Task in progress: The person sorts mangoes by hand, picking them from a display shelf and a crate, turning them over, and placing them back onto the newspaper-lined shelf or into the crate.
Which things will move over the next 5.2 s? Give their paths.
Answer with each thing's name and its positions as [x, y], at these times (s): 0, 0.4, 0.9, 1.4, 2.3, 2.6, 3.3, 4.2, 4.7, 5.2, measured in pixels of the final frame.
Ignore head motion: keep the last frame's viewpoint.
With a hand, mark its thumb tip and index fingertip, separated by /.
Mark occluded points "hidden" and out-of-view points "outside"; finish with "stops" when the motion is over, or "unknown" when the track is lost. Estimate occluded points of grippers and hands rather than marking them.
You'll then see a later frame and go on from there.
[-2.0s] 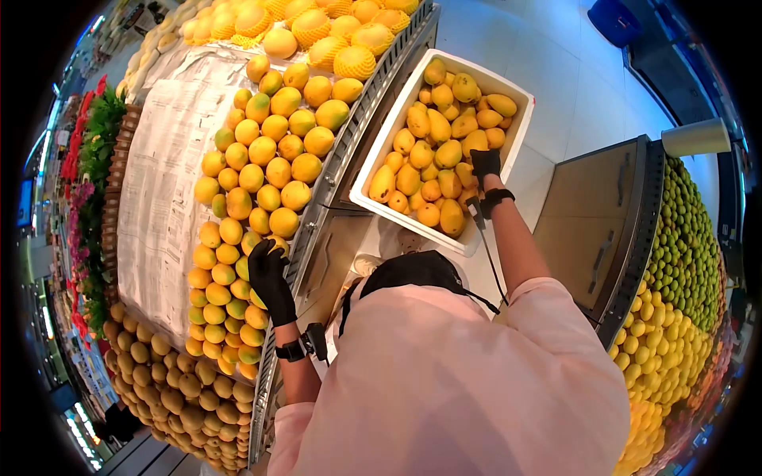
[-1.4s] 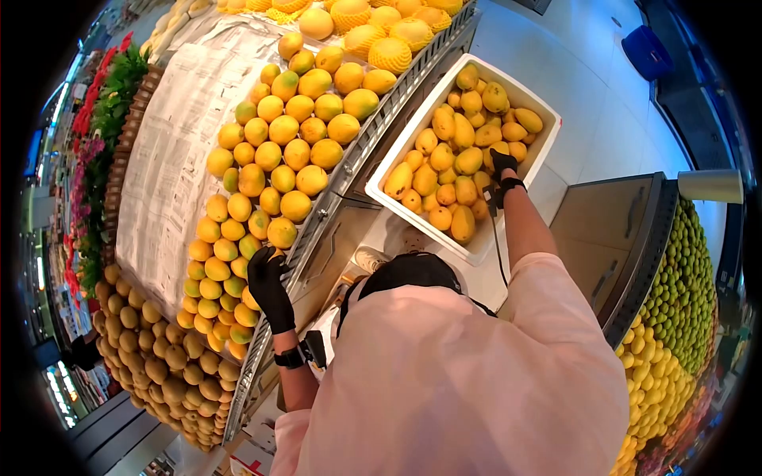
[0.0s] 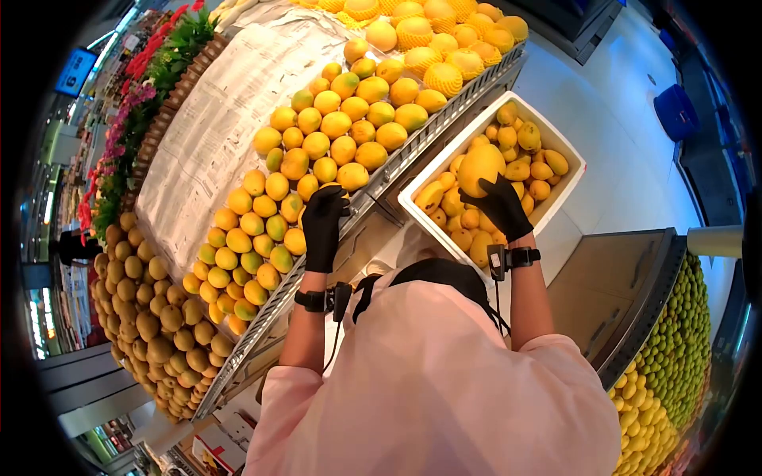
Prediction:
yellow mango with green tip: [481, 169] [432, 173] [393, 182] [365, 191] [385, 206] [335, 213] [222, 159] [254, 151] [245, 156] [246, 158]
left hand: [340, 200]/[338, 190] [401, 196]/[402, 179] [400, 194]/[394, 174] [398, 218]/[381, 179] [401, 219]/[388, 194] [357, 224]/[326, 198] [234, 167]/[215, 148] [256, 163]/[248, 146] [236, 166]/[224, 141] [216, 180]/[211, 169]
right hand: [486, 181]/[476, 166] [427, 191]/[432, 168] [432, 201]/[424, 170] [433, 203]/[422, 184] [383, 227]/[380, 183] [380, 222]/[373, 190] [425, 209]/[425, 199] [409, 241]/[414, 229] [404, 244]/[409, 234] [402, 230]/[406, 226]

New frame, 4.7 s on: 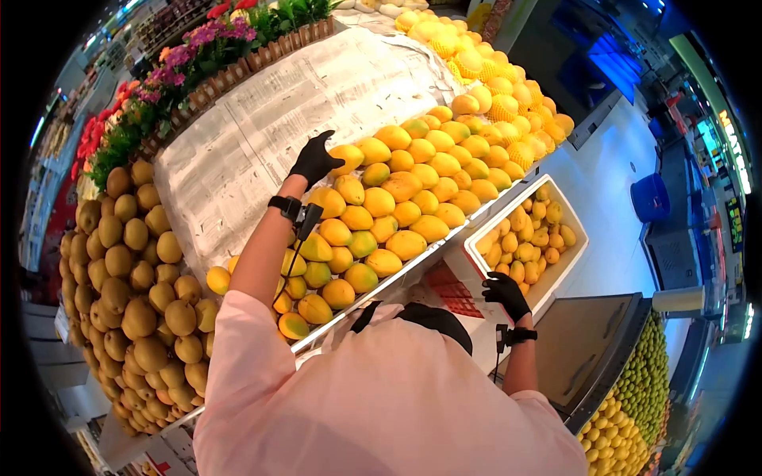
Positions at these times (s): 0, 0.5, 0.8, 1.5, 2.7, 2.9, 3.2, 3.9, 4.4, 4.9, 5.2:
plump yellow mango: hidden hidden hidden [489, 245] [489, 245] [490, 245] [486, 246] [544, 243] [554, 240] [563, 234] [557, 224]
left hand: [342, 163]/[333, 131] [329, 169]/[321, 154] [350, 197]/[345, 184] [447, 228]/[446, 219] [449, 278]/[446, 272] [441, 284]/[438, 279] [439, 287]/[439, 278] [484, 256]/[482, 251] [527, 253]/[524, 238] [534, 251]/[528, 231] [537, 242]/[526, 226]
right hand: [490, 282]/[487, 275] [487, 271]/[484, 268] [492, 276]/[489, 274] [510, 301]/[511, 293] [478, 249]/[479, 250] [479, 239]/[480, 248] [479, 244]/[478, 250] [542, 251]/[533, 242] [547, 253]/[543, 232] [557, 245]/[548, 229] [548, 233]/[540, 220]

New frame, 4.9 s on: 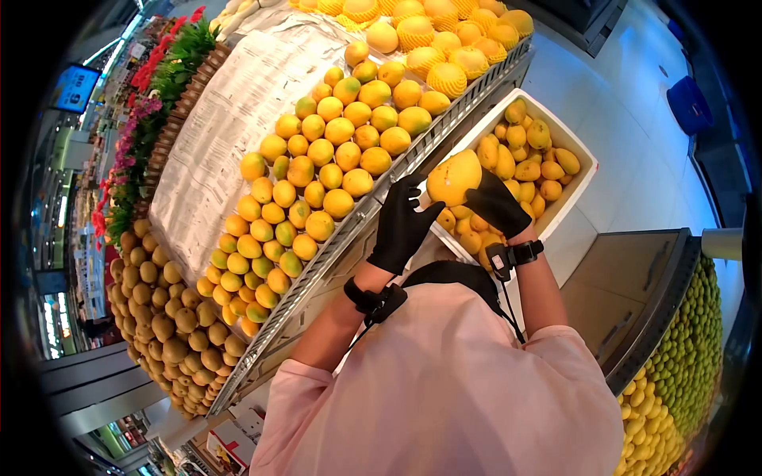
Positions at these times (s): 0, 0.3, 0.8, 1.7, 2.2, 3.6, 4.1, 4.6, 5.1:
plump yellow mango: [454, 177] [437, 167] [400, 162] [396, 170] [366, 189] [220, 192] [238, 185] stops
left hand: [439, 206]/[422, 181] [436, 195]/[415, 177] [420, 196]/[415, 176] [419, 199]/[393, 175] [387, 207]/[343, 190] [223, 204]/[215, 183] [234, 198]/[235, 177] [206, 196]/[200, 178] [245, 229]/[247, 226]
right hand: [468, 192]/[458, 170] [440, 180]/[441, 161] [454, 179]/[440, 155] [426, 191]/[421, 167] [387, 204]/[385, 178] [324, 213]/[323, 199] [337, 237]/[338, 229] [347, 228]/[348, 216] [362, 224]/[362, 221]

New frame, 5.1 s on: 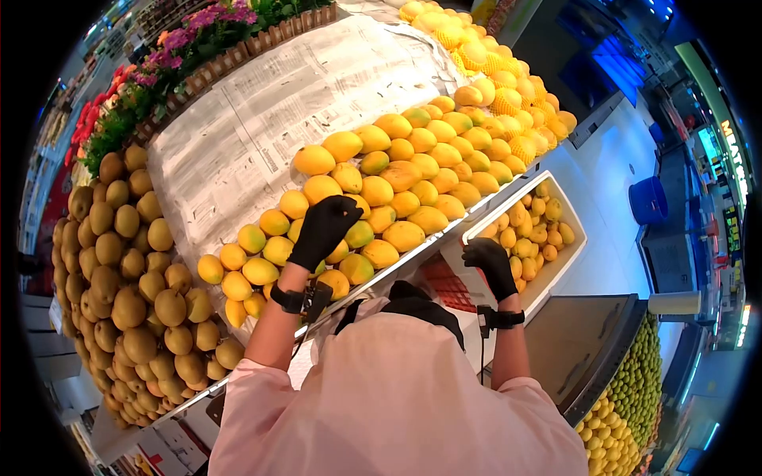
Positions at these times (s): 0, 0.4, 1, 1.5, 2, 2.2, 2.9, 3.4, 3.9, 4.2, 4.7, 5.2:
blemished yellow-green mango: [554, 209] [554, 209] [554, 209] [554, 209] [554, 209] [554, 208] [555, 212] [560, 218] [551, 222] [541, 219] [536, 210] [522, 217]
left hand: [359, 212]/[354, 210] [415, 238]/[418, 246] [465, 225]/[468, 235] [466, 248]/[465, 261] [456, 254]/[460, 271] [451, 255]/[456, 271] [462, 256]/[464, 267] [481, 238]/[481, 243] [528, 248]/[525, 220] [536, 245]/[527, 213] [545, 237]/[537, 221] [534, 245]/[523, 223]
right hand: [478, 246]/[471, 243] [499, 273]/[497, 271] [528, 280]/[526, 277] [528, 263]/[529, 257] [546, 216]/[553, 219] [548, 208]/[556, 213] [553, 208]/[553, 213] [565, 226]/[554, 217] [552, 229]/[546, 216] [545, 228]/[537, 215] [561, 246]/[558, 229] [554, 244]/[546, 235]

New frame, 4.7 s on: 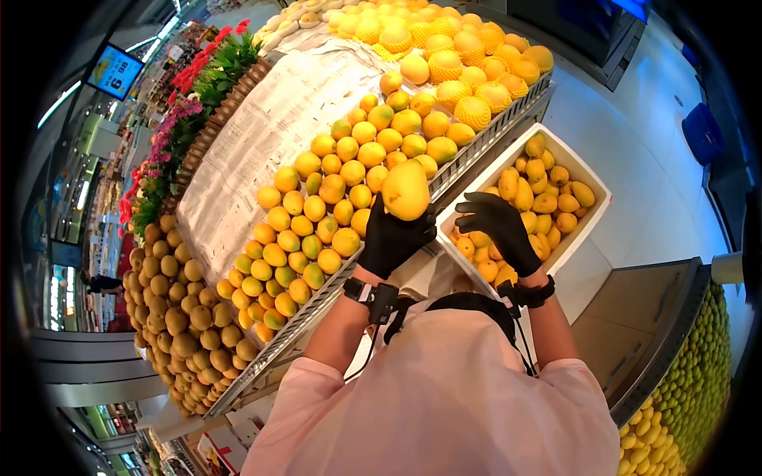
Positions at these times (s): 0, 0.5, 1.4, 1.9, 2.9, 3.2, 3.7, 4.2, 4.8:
blemished yellow-green mango: [406, 190] [394, 204] [318, 234] [306, 247] [242, 216] [252, 208] [263, 207] [262, 207] [253, 210]
left hand: [435, 219]/[430, 200] [421, 231]/[415, 207] [301, 247]/[319, 229] [279, 242]/[301, 241] [243, 229]/[227, 209] [252, 216]/[240, 202] [261, 217]/[252, 202] [255, 221]/[249, 198] [244, 217]/[245, 211]
right hand: [473, 223]/[467, 201] [476, 221]/[467, 212] [404, 225]/[398, 215] [307, 255]/[296, 228] [284, 241]/[285, 228] [303, 240]/[306, 232] [316, 238]/[320, 232] [332, 233]/[332, 227] [401, 244]/[402, 240]

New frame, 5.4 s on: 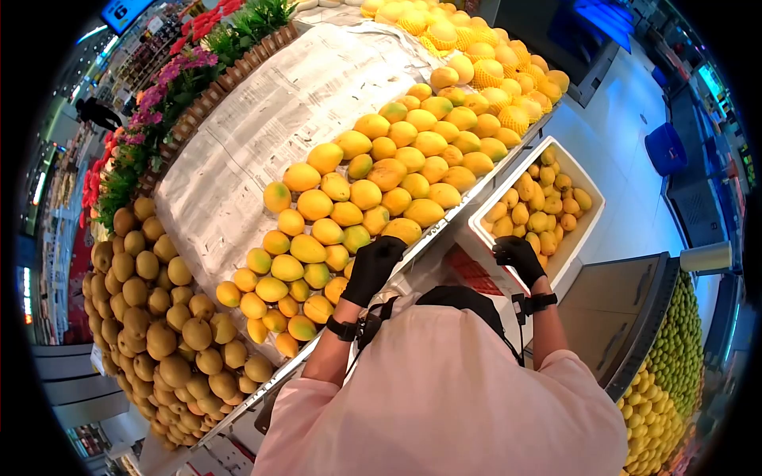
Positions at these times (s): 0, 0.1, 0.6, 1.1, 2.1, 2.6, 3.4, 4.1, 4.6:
orange-yellow mango: hidden hidden hidden hidden hidden hidden [524, 182] [557, 192] [556, 207]
left hand: [399, 249]/[400, 246] [413, 250]/[414, 248] [465, 256]/[465, 251] [478, 263]/[478, 257] [454, 286]/[453, 278] [442, 302]/[439, 295] [457, 292]/[453, 286] [503, 250]/[498, 236] [551, 225]/[546, 193]
right hand: [503, 243]/[498, 241] [512, 247]/[507, 243] [541, 253]/[536, 252] [544, 255]/[540, 252] [531, 218]/[536, 209] [518, 185]/[526, 184] [517, 190]/[524, 184] [569, 192]/[559, 187] [570, 208]/[557, 200]

